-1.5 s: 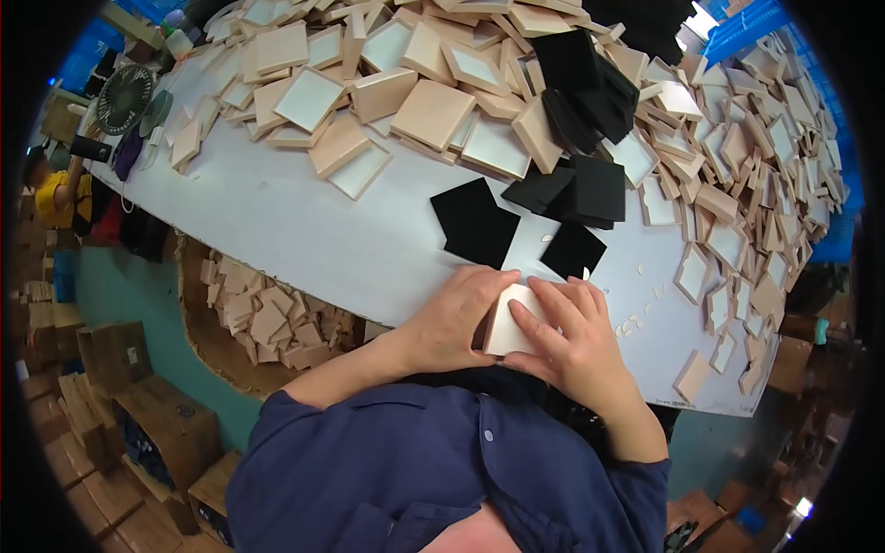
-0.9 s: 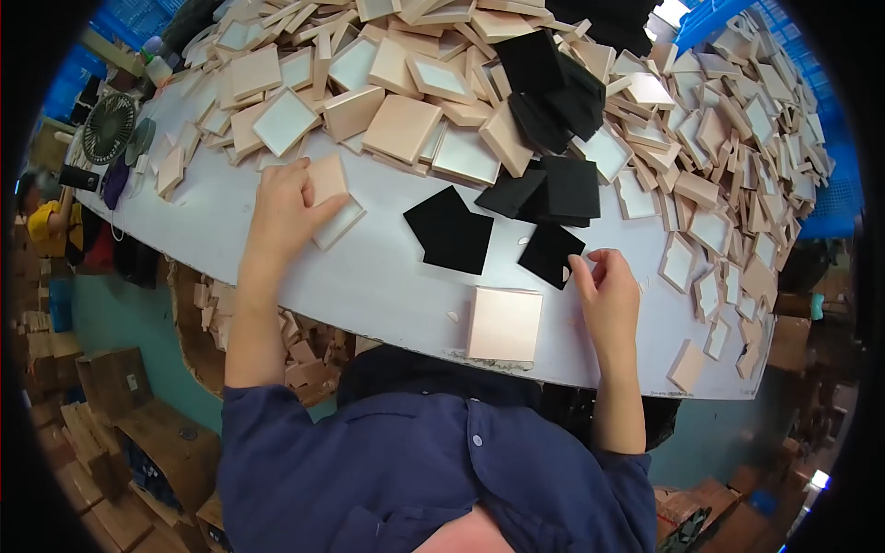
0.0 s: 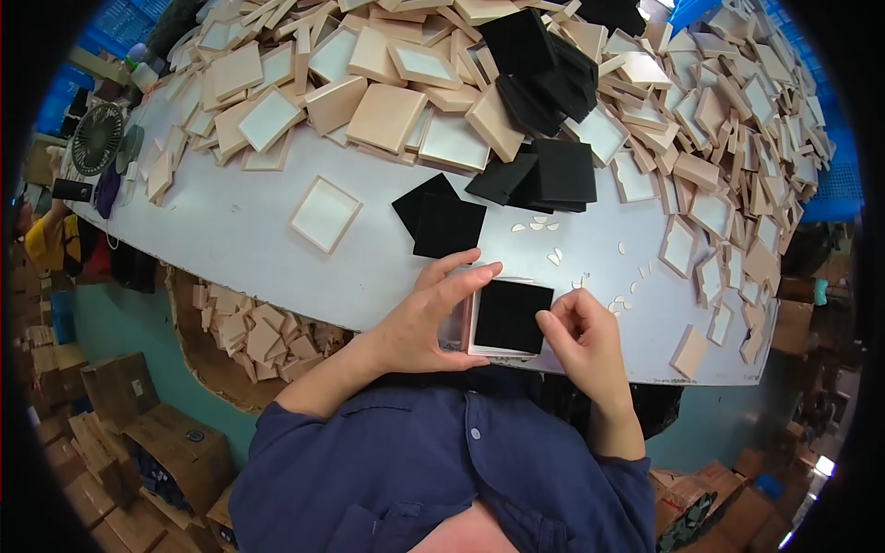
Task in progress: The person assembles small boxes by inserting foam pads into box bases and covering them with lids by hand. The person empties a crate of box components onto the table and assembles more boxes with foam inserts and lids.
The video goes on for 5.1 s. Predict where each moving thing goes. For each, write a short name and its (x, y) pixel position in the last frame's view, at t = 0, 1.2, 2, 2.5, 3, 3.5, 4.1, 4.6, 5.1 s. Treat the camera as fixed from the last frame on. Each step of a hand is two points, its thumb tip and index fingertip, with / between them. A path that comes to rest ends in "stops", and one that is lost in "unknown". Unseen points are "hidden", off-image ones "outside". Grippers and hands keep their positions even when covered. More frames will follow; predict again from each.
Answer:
pink box base: (506, 318) (499, 321) (491, 322) (515, 331) (396, 309) (178, 343) hidden hidden hidden
black foam pad: (512, 315) (487, 324) hidden hidden hidden hidden hidden hidden hidden
pink box lid: hidden (539, 306) (503, 317) (511, 323) (379, 302) (172, 342) hidden hidden hidden
black foam pad: (449, 227) (449, 227) (449, 227) (449, 227) (449, 227) (449, 227) (449, 227) (508, 235) (531, 239)
pink box lid: (689, 351) (689, 351) (689, 351) (689, 351) (689, 351) (632, 299) (613, 233) stops
left hand: (479, 360)/(497, 275) (480, 353)/(486, 268) (481, 352)/(483, 271) (482, 352)/(511, 300) (388, 334)/(350, 284) (187, 347)/(166, 359) (217, 146)/(183, 131) (309, 190)/(266, 154) (413, 325)/(397, 265)
right hand: (538, 322)/(552, 327) (584, 276)/(573, 274) (498, 371)/(482, 313) (525, 362)/(527, 312) (726, 298)/(732, 297) (665, 287)/(687, 258) (463, 284)/(446, 246) (524, 280)/(494, 259) (540, 249)/(563, 242)

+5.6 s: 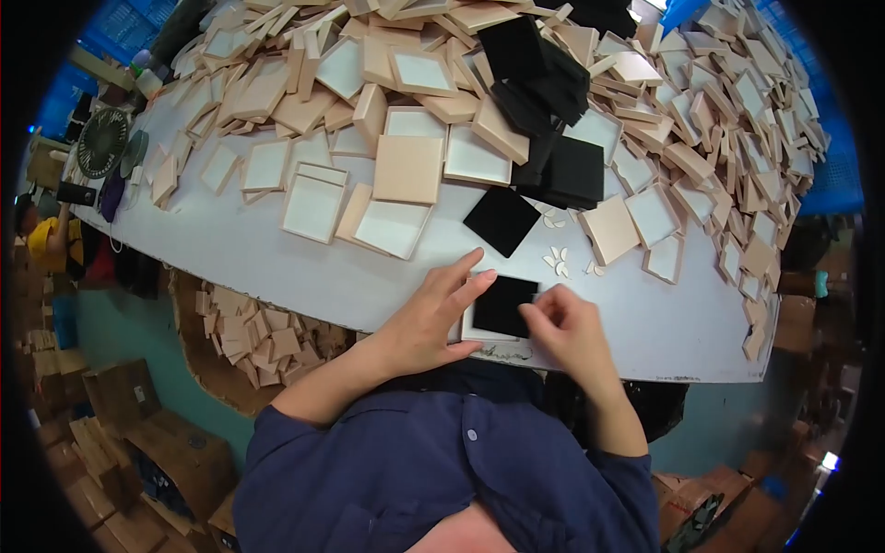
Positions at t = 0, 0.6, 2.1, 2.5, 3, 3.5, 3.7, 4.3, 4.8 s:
black foam pad: (505, 306) (482, 311) hidden hidden hidden hidden hidden hidden hidden
pink box lid: (610, 229) (600, 249) (481, 308) hidden hidden hidden hidden hidden hidden
pink box base: (391, 225) (391, 225) (404, 261) (488, 309) (488, 312) (489, 313) (485, 311) (472, 316) (480, 316)
black foam pad: (501, 220) (501, 220) (501, 241) (561, 242) (489, 314) (490, 315) (486, 313) hidden hidden
pink box lid: (653, 216) (653, 216) (653, 216) (653, 216) (653, 216) (668, 217) (535, 290) (456, 305) (466, 308)
pink box base: (408, 169) (408, 169) (416, 182) (453, 207) (453, 207) (453, 207) (453, 207) (453, 207) (457, 198)
left hand: (475, 342)/(493, 270) (457, 345)/(473, 301) (406, 313)/(390, 304) (466, 344)/(486, 302) (462, 346)/(488, 294) (461, 345)/(489, 319) (462, 343)/(484, 319) (462, 343)/(470, 262) (460, 228)/(463, 161)
right hand: (524, 310)/(538, 315) (592, 279)/(609, 243) (523, 245)/(539, 252) (577, 256)/(581, 264) (511, 326)/(528, 322) (670, 244)/(668, 247) (586, 287)/(560, 293) (492, 357)/(472, 309) (502, 332)/(491, 297)

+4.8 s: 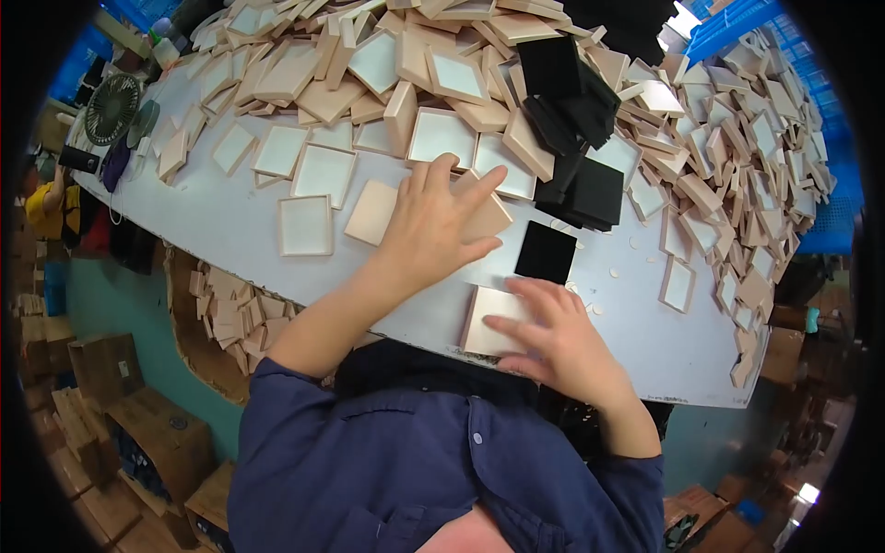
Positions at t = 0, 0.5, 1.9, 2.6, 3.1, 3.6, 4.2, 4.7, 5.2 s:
pink box base: (480, 207) (508, 329) (504, 325) (502, 326) hidden hidden hidden hidden hidden
black foam pad: (546, 253) (567, 259) (502, 347) hidden hidden hidden hidden hidden hidden
pink box lid: (678, 283) (678, 283) (518, 308) (511, 321) (516, 323) hidden hidden hidden hidden
pink box base: (372, 213) (372, 213) (372, 213) (372, 213) (460, 257) (517, 326) stops
black foam pad: hidden hidden hidden (595, 189) (584, 183) (529, 329) (515, 328) stops
left hand: (481, 238)/(494, 173) (481, 357)/(495, 312) (476, 356)/(491, 274) (413, 257)/(387, 180) (450, 309)/(440, 243) (496, 365)/(510, 282) (495, 366)/(519, 331) stops
right hand: (514, 344)/(508, 310) (589, 269)/(591, 280) (539, 339)/(550, 319) (515, 361)/(509, 319) (573, 197)/(567, 177) (552, 327)/(560, 301) (696, 186)/(719, 177) (667, 265)/(686, 244) (764, 183)/(777, 183)

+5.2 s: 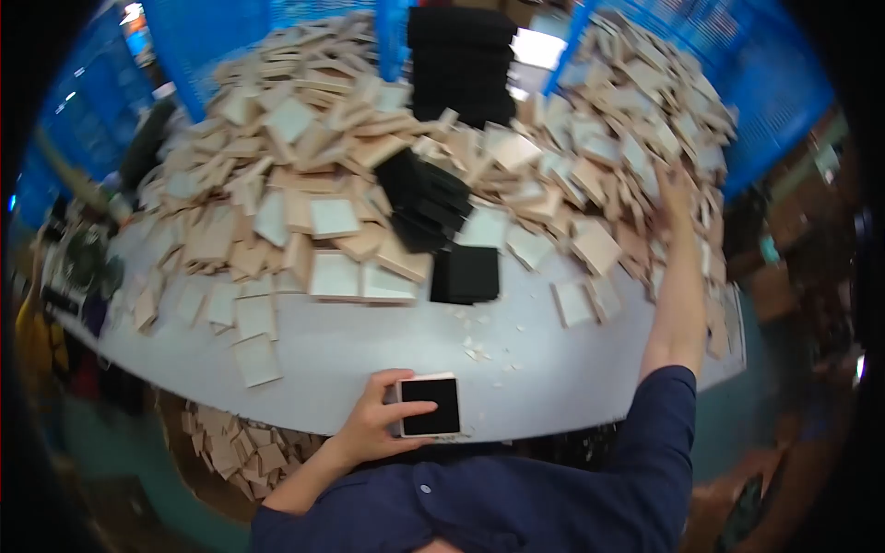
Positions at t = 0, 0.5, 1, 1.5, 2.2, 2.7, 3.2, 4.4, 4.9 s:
pink box lid: hidden hidden (604, 229) (441, 388) (420, 405) (422, 406) (423, 400) hidden hidden
pink box base: (256, 359) (256, 359) (256, 359) (256, 359) (256, 359) (256, 359) (256, 359) (430, 401) (434, 399)
black foam pad: hidden hidden hidden (464, 274) (464, 274) (464, 274) (464, 274) (435, 406) (442, 400)
pink box lid: hidden hidden hidden hidden hidden hidden hidden (494, 287) (532, 288)
left hand: (427, 440)/(432, 407) (427, 439)/(431, 407) (427, 438)/(431, 406) (423, 437)/(397, 368) (423, 434)/(393, 367) (424, 438)/(405, 376) (264, 385)/(255, 371) (424, 433)/(419, 375) (425, 431)/(426, 396)
right hand: (656, 166)/(673, 155) (615, 249)/(632, 213) (620, 237)/(628, 214) (463, 405)/(441, 379) (441, 445)/(402, 406) (440, 442)/(405, 406) (460, 344)/(455, 309) (433, 392)/(424, 378) (551, 296)/(567, 295)

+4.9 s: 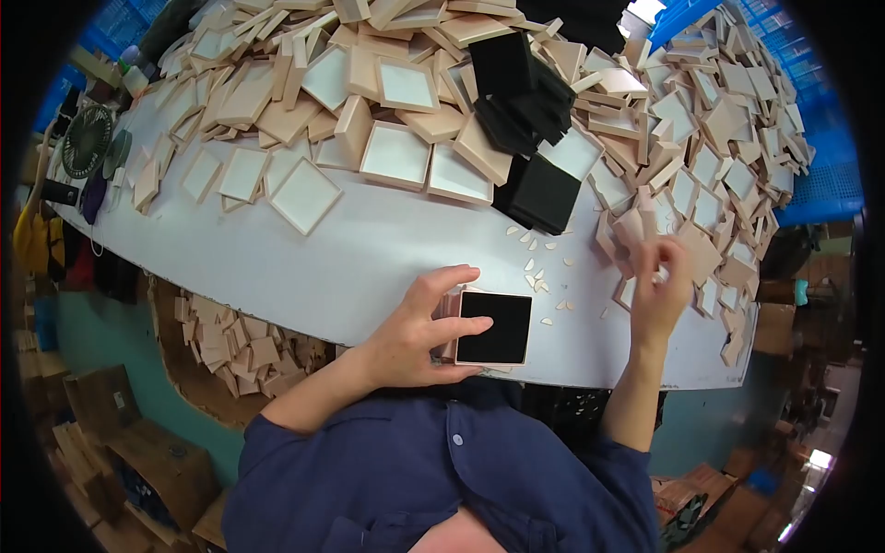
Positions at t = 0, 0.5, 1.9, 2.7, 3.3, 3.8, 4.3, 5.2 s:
pink box base: (492, 328) (472, 330) hidden hidden hidden hidden hidden hidden
black foam pad: (494, 328) (466, 334) hidden hidden hidden hidden hidden hidden
pink box lid: (629, 232) (497, 319) hidden hidden hidden hidden hidden hidden
pink box base: (304, 196) (304, 196) (495, 335) (496, 331) (474, 342) (472, 333) (460, 336) hidden
black foam pad: (545, 192) (545, 192) (545, 189) (497, 332) hidden hidden hidden hidden
pink box lid: (629, 245) (629, 245) (629, 245) (619, 240) (494, 338) (493, 329) (487, 331) (499, 333)
pink box base: (351, 131) (351, 131) (351, 131) (351, 131) (351, 131) (351, 131) (351, 131) (336, 121)
left hand: (471, 362)/(489, 323) (471, 366)/(464, 275) (469, 379)/(487, 338) (468, 372)/(489, 332) (463, 370)/(473, 287) (469, 368)/(476, 279) (469, 369)/(479, 298) (372, 173)/(373, 154)
right hand: (637, 247)/(652, 251) (519, 322)/(533, 289) (583, 209)/(583, 195) (608, 248)/(636, 217) (487, 396)/(468, 333) (484, 382)/(471, 321) (487, 392)/(471, 326) (561, 266)/(580, 238)

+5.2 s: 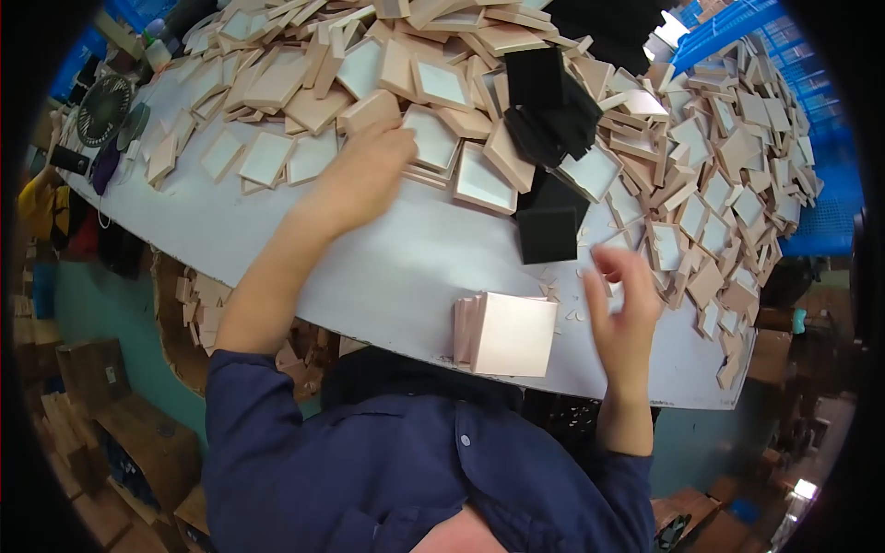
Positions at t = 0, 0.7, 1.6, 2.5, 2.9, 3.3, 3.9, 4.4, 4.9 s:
pink box base: (369, 115) (486, 285) (526, 340) (514, 342) (500, 341) (498, 341) (387, 324) hidden hidden
black foam pad: (548, 236) (610, 199) (527, 341) (506, 349) hidden hidden hidden hidden hidden
pink box lid: hidden hidden (622, 263) (553, 324) (517, 341) (511, 339) (401, 310) hidden hidden
left hand: (400, 170)/(403, 152) (453, 335)/(458, 306) (488, 384)/(525, 319) (493, 381)/(517, 298) (494, 377)/(510, 274) (482, 380)/(519, 336) (396, 352)/(370, 321) (209, 265)/(180, 235) (296, 192)/(270, 170)
right hand: (579, 277)/(599, 252) (618, 232)/(631, 235) (554, 376)/(553, 364) (591, 306)/(589, 290) (511, 405)/(506, 326) (513, 391)/(512, 323) (532, 337)/(539, 291) (554, 250)/(562, 211) (566, 239)/(580, 209)

